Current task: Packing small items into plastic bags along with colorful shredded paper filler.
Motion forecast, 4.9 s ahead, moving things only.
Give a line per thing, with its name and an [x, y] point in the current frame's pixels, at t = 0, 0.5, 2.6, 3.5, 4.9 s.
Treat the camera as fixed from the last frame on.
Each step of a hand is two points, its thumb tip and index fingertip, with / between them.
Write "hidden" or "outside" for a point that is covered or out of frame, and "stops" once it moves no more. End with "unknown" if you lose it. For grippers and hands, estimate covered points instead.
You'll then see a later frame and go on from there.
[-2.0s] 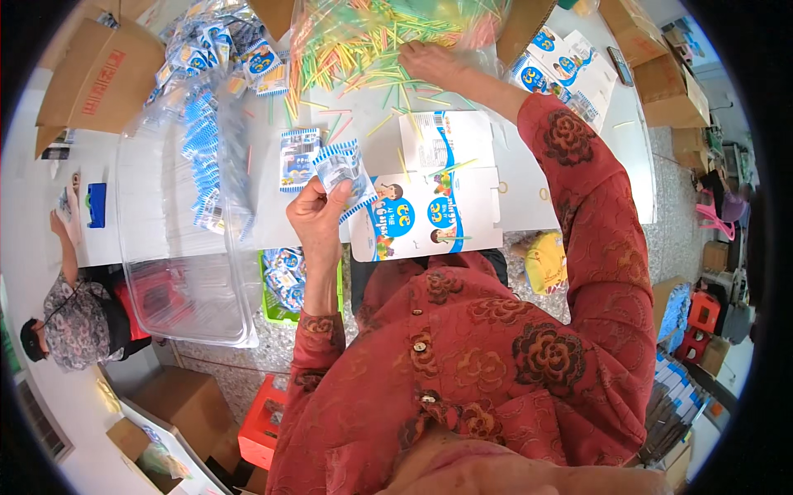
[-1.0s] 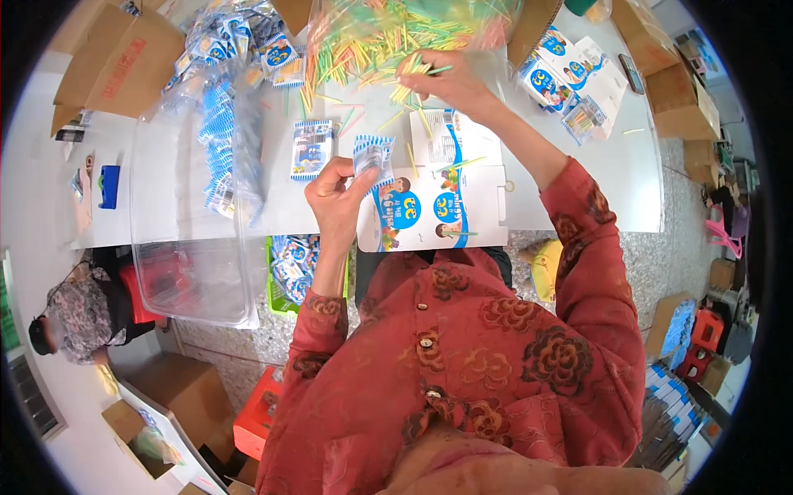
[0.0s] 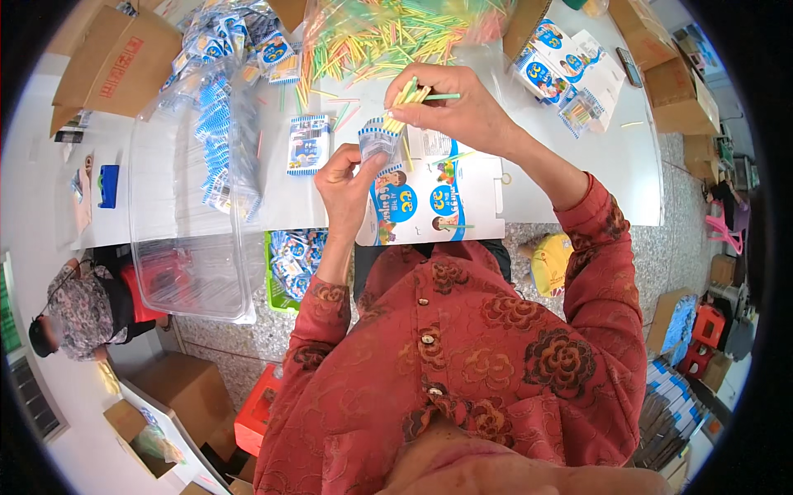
clear snack pouch with blue striped edges: [380, 146] [392, 118] [376, 112] [416, 115] [571, 113]
bunch of mostly yellow sticks: [404, 105] [385, 87] [382, 122] [416, 124] [565, 115]
left hand: [380, 160]/[375, 159] [388, 125]/[388, 128] [348, 110]/[364, 104] [401, 123]/[400, 112] [285, 146]/[271, 139]
right hand: [395, 113]/[390, 106] [384, 80]/[382, 76] [400, 100]/[402, 97] [439, 105]/[440, 106] [572, 120]/[578, 111]

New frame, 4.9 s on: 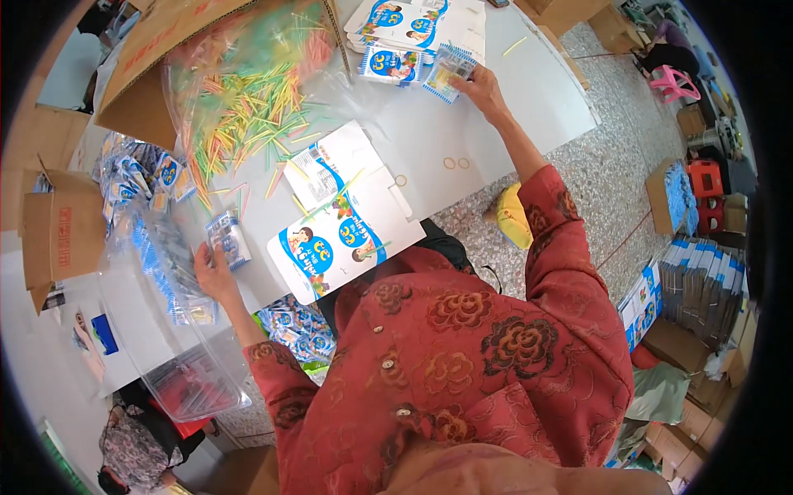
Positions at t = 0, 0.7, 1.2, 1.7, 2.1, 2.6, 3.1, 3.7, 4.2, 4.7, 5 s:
clear snack pouch with blue striped edges: [228, 240] [228, 240] [228, 240] [226, 234] [219, 235] [226, 235] [225, 248] [251, 250] [261, 251] [255, 260] [272, 251]
bunch of blue-edged clear pouches: hidden hidden hidden hidden [224, 237] [228, 238] [225, 251] [250, 255] [258, 254] [254, 263] [271, 256]
left hand: [216, 247]/[203, 245] [219, 245]/[209, 245] [218, 242]/[207, 246] [211, 240]/[208, 246] [205, 242]/[210, 243] [235, 240]/[239, 240] [244, 242]/[236, 235] [270, 245]/[263, 239] [274, 247]/[267, 242] [277, 258]/[271, 252] [294, 256]/[285, 245]
right hand: [449, 79]/[451, 67] [445, 36]/[453, 37] [388, 54]/[385, 57] [258, 154]/[249, 145] [222, 206]/[215, 195] [229, 221]/[231, 214] [239, 227]/[220, 215] [268, 239]/[259, 235] [277, 252]/[273, 236] [275, 261]/[269, 253] [294, 262]/[287, 255]

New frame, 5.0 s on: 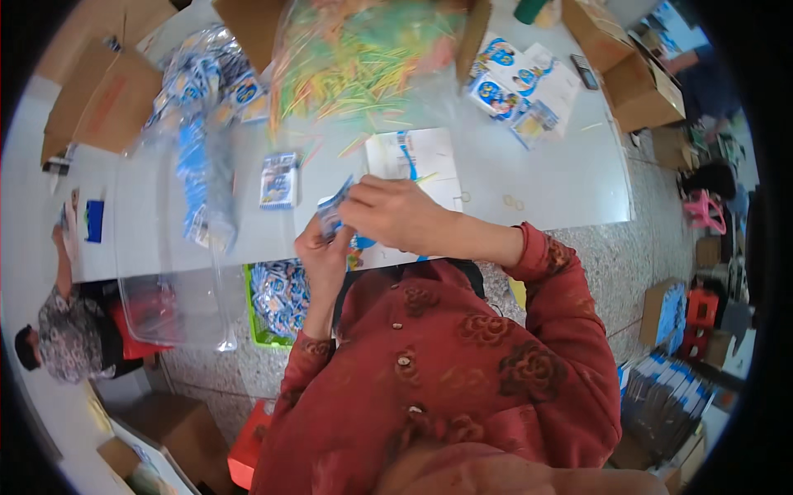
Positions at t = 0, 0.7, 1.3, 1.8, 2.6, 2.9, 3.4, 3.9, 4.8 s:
clear snack pouch with blue striped edges: [335, 210] [315, 202] [317, 200] [321, 201] [342, 181] [343, 173] [346, 169] [346, 171] [349, 164]
bunch of blue-edged clear pouches: [330, 215] [309, 207] [313, 205] [315, 205] [334, 186] [334, 178] stops
bunch of green sticks: hidden hidden hidden [378, 69] [400, 98] [383, 96] [367, 156] [364, 133] [366, 117]
left hand: [346, 225]/[341, 212] [321, 215]/[317, 205] [324, 212]/[320, 201] [327, 213]/[323, 202] [345, 196]/[341, 183] [348, 189]/[344, 176] [357, 185]/[354, 174] [353, 185]/[350, 180] [349, 182]/[343, 173]
right hand: [355, 228]/[354, 219] [385, 103]/[368, 87] [374, 106]/[367, 102] [374, 83]/[372, 69] [390, 110]/[391, 101] [382, 111]/[375, 102] [379, 160]/[366, 151] [374, 150]/[364, 143] [359, 139]/[362, 134]

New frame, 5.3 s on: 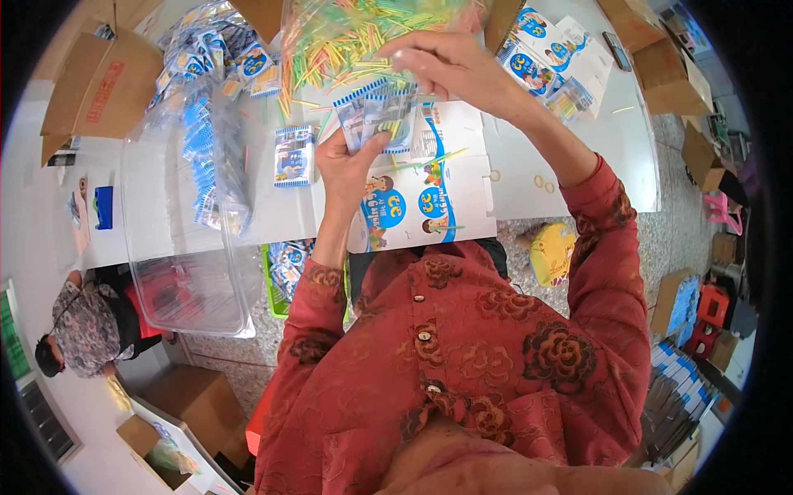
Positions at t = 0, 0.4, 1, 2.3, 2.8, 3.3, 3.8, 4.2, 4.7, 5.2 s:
clear snack pouch with blue striped edges: [389, 118] [387, 111] [550, 114] stops
bunch of blue-edged clear pouches: [357, 119] [351, 118] [361, 127] [356, 161] [350, 164] [351, 169] [356, 172] [354, 168] [351, 171] [349, 180]
bunch of green sticks: [389, 127] [390, 118] [546, 117] [553, 113] stops
left hand: [383, 138]/[377, 119] [376, 130]/[374, 117] [358, 138]/[361, 129] [379, 171]/[378, 157] [371, 171]/[364, 157] [371, 176]/[360, 160] [374, 181]/[367, 164] [375, 181]/[368, 165] [372, 175]/[361, 163] [373, 180]/[363, 174]
right hand: [400, 67]/[382, 62] [412, 91]/[409, 86] [572, 115]/[567, 112] [390, 153]/[389, 138] [394, 164]/[378, 141] [389, 161]/[372, 135] [397, 158]/[400, 139] [392, 161]/[386, 145] [393, 163]/[372, 138] [403, 177]/[396, 173]

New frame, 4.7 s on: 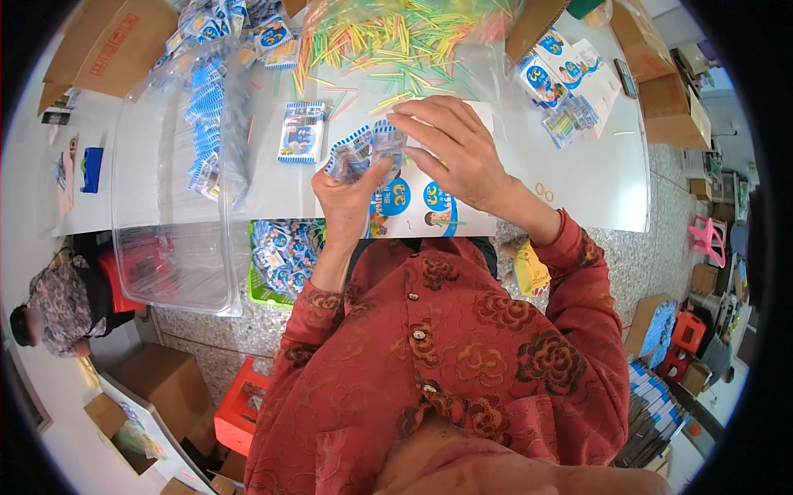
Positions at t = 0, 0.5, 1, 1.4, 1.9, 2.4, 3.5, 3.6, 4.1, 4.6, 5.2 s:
bunch of blue-edged clear pouches: [367, 152] [363, 161] [372, 171] [383, 182] [345, 172] [341, 165] [339, 170] [340, 169] [347, 168] [349, 166] [363, 159]
left hand: [386, 160]/[376, 147] [385, 165]/[376, 158] [387, 178]/[378, 172] [398, 192]/[390, 183] [353, 183]/[346, 172] [349, 175]/[343, 166] [345, 181]/[338, 169] [348, 180]/[341, 168] [355, 179]/[350, 168] [356, 179]/[350, 171] [370, 168]/[362, 159]
right hand: [412, 150]/[398, 121] [420, 164]/[415, 159] [421, 182]/[419, 176] [419, 180]/[416, 173] [391, 95]/[386, 84] [392, 93]/[383, 85] [386, 63]/[390, 56] [392, 70]/[390, 60] [385, 77]/[378, 78] [399, 74]/[391, 67] [404, 74]/[403, 63]

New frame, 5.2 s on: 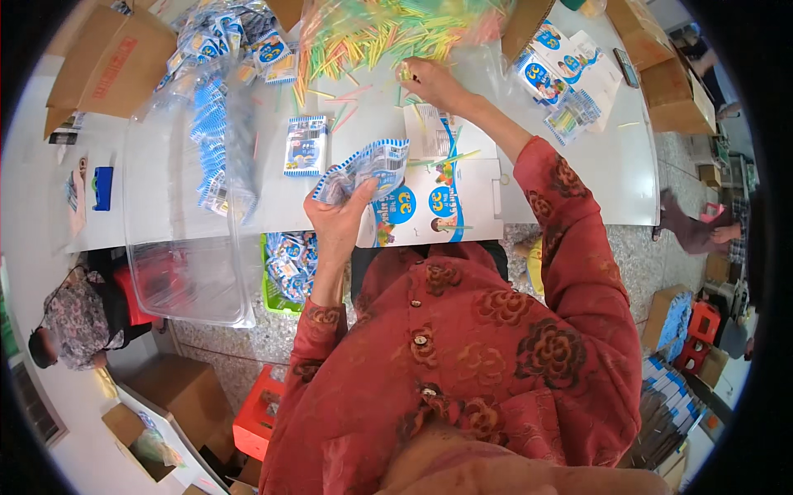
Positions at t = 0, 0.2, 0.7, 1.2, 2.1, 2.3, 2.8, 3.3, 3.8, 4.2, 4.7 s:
bunch of blue-edged clear pouches: [363, 171] [363, 169] [361, 159] [359, 155] [363, 148] [364, 137] [330, 137] [335, 145] [347, 145] [336, 151] [367, 159]
bunch of yellow and green sticks: [405, 73] [424, 51] [446, 96] [430, 157] [394, 102] [388, 117] [361, 143] [366, 153] [379, 152] [361, 164] hidden
single yellow stick: [402, 149] [402, 149] [402, 149] [402, 149] [402, 149] [402, 149] [402, 149] hidden hidden hidden [465, 77]
left hand: [371, 180]/[362, 171] [373, 173]/[364, 168] [376, 163]/[366, 166] [377, 158]/[370, 163] [382, 149]/[371, 145] [383, 147]/[371, 130] [352, 146]/[336, 129] [354, 155]/[337, 136] [361, 158]/[345, 139] [347, 160]/[333, 141] [383, 169]/[370, 148]
right hand: [400, 82]/[399, 70] [409, 68]/[408, 64] [410, 105]/[408, 93] [415, 151]/[405, 135] [389, 117]/[384, 107] [383, 99]/[371, 90] [419, 121]/[401, 110] [396, 149]/[392, 146] [402, 168]/[402, 161] [377, 179]/[380, 168] [455, 92]/[444, 80]

